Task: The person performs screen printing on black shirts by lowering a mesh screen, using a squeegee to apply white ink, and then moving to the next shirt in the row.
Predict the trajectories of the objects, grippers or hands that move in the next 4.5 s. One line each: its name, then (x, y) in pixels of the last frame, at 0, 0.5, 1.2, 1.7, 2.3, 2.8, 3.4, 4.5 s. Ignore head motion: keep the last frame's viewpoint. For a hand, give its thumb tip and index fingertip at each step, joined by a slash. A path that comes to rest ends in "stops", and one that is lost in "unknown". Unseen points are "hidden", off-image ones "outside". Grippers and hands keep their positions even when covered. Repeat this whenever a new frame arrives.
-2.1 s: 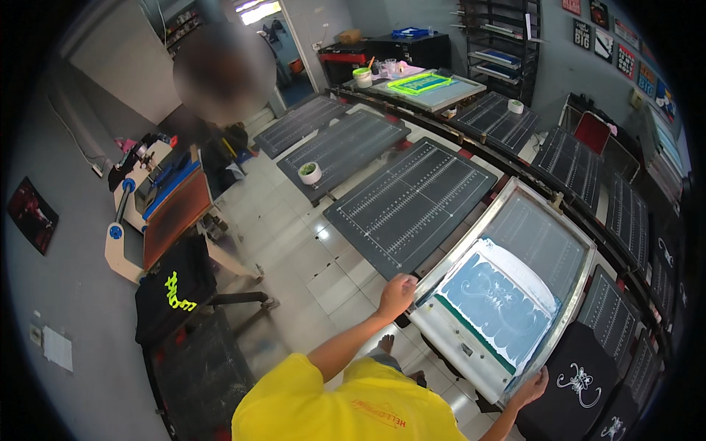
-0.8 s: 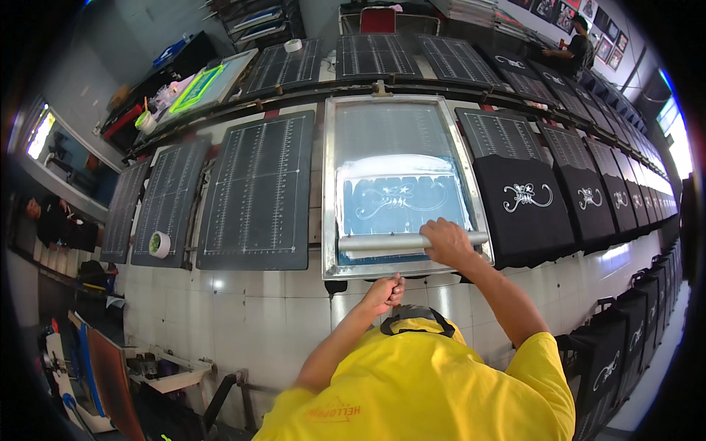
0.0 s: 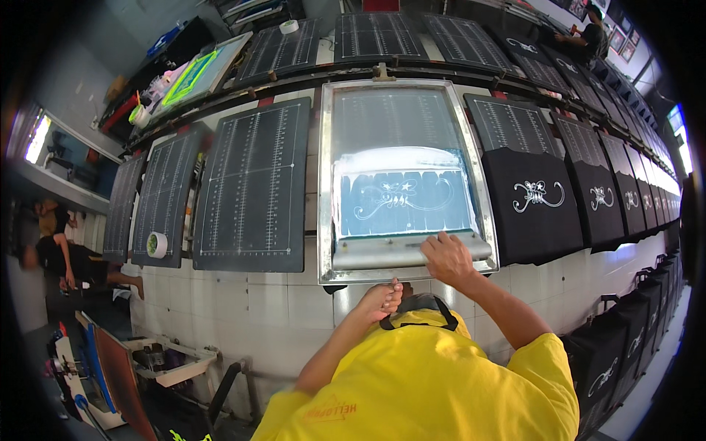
left hand: (399, 287)/(396, 290) (399, 288)/(396, 288) (397, 278)/(398, 287) (400, 287)/(396, 292) (398, 289)/(395, 290) (395, 276)/(408, 285) (342, 267)/(348, 250) (345, 272)/(350, 258)
right hand: (432, 256)/(430, 252) (432, 265)/(432, 259) (436, 252)/(436, 245) (431, 261)/(429, 257) (432, 259)/(431, 256) (432, 255)/(428, 248) (438, 251)/(428, 231) (471, 264)/(469, 256)

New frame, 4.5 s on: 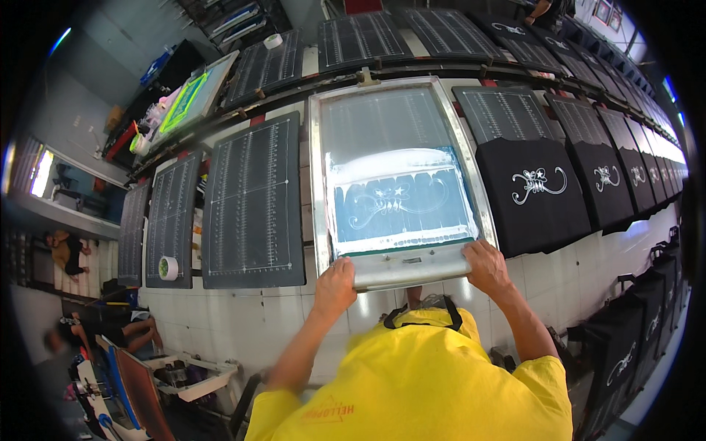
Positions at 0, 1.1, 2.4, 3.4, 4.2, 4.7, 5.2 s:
metal squeegee with green blade: (410, 265) (407, 260) (403, 229) (408, 271) stops
left hand: (345, 282)/(349, 268) (343, 270)/(347, 260) (334, 244)/(336, 238) (315, 262)/(308, 254) (318, 245)/(319, 257) stops
right hand: (472, 264)/(468, 255) (471, 259)/(466, 247) (473, 223)/(469, 217) (495, 238)/(498, 224) (498, 224)/(496, 221) stops

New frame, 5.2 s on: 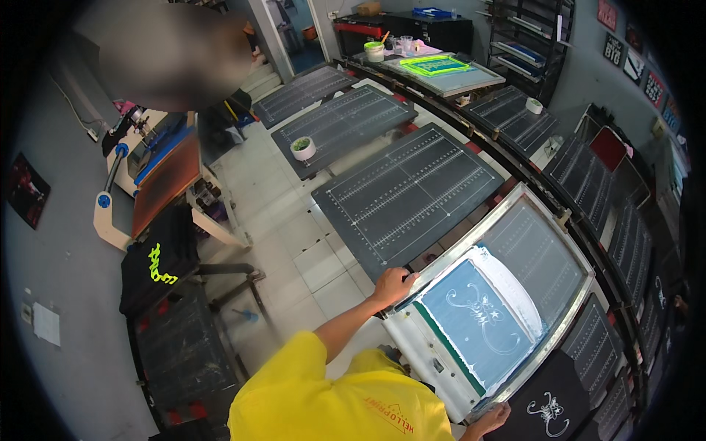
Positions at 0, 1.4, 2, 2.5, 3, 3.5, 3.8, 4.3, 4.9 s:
aluminium mesh printing screen: (500, 295) (504, 299) (506, 299) (505, 300) (522, 333) (557, 392) (563, 396) (567, 391) (567, 390)
left hand: (417, 276)/(406, 281) (406, 269)/(392, 274) (400, 273)/(388, 279) (400, 269)/(387, 278) (404, 301)/(390, 311) (470, 386)/(466, 382) (486, 390)/(481, 387) (492, 387)/(483, 388) (492, 386)/(481, 387)
right hand: (500, 405)/(503, 402) (494, 404)/(496, 398) (494, 402)/(497, 398) (497, 401)/(499, 397) (506, 428)/(509, 423) outside outside outside outside

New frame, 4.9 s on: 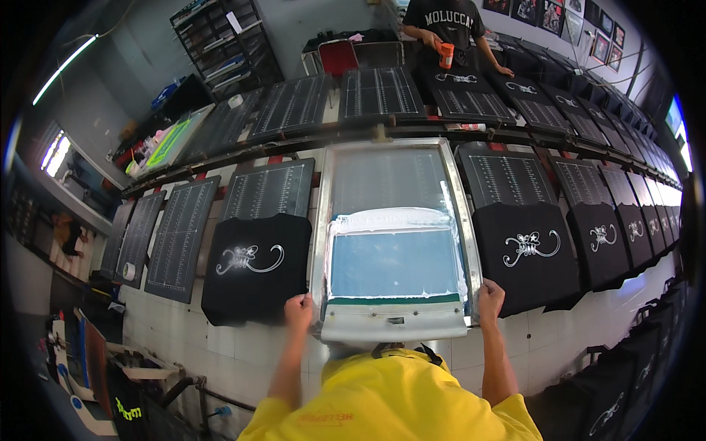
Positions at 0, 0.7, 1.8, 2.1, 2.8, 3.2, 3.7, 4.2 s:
metal squeegee with green blade: (394, 320) (394, 320) (398, 250) (397, 241) (405, 281) (403, 296) (402, 297) (401, 308)
left hand: (309, 294)/(307, 303) (303, 305)/(303, 313) (393, 333)/(402, 343) (395, 334)/(400, 347) (395, 334)/(399, 347) (393, 333)/(394, 341) (392, 338)/(390, 339) (381, 341)/(389, 340)
right hand: (482, 285)/(481, 279) (436, 315)/(441, 292) (415, 260)/(409, 250) (410, 246)/(408, 239) (418, 289)/(420, 275) (421, 302)/(419, 295) (419, 304)/(417, 299) (419, 313)/(417, 310)

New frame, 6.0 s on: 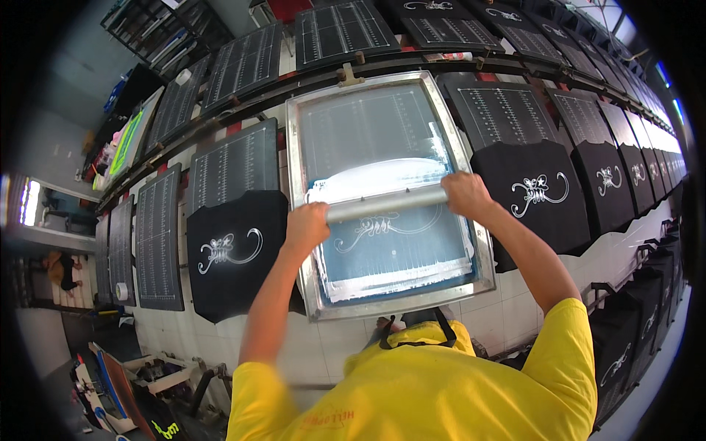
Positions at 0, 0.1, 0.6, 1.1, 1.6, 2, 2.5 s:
metal squeegee with green blade: (386, 203) (383, 187) (393, 226) (397, 286) stops
left hand: (319, 222)/(325, 210) (315, 210)/(322, 200) (318, 251)/(324, 235) (334, 315)/(340, 293) (311, 288)/(299, 277) (297, 271)/(296, 280) (293, 268)/(297, 277)
right hand: (452, 196)/(450, 191) (451, 184)/(447, 177) (467, 224)/(465, 219) (455, 298)/(455, 277) (483, 255)/(490, 235) (480, 239)/(481, 230) (483, 232)/(482, 228)

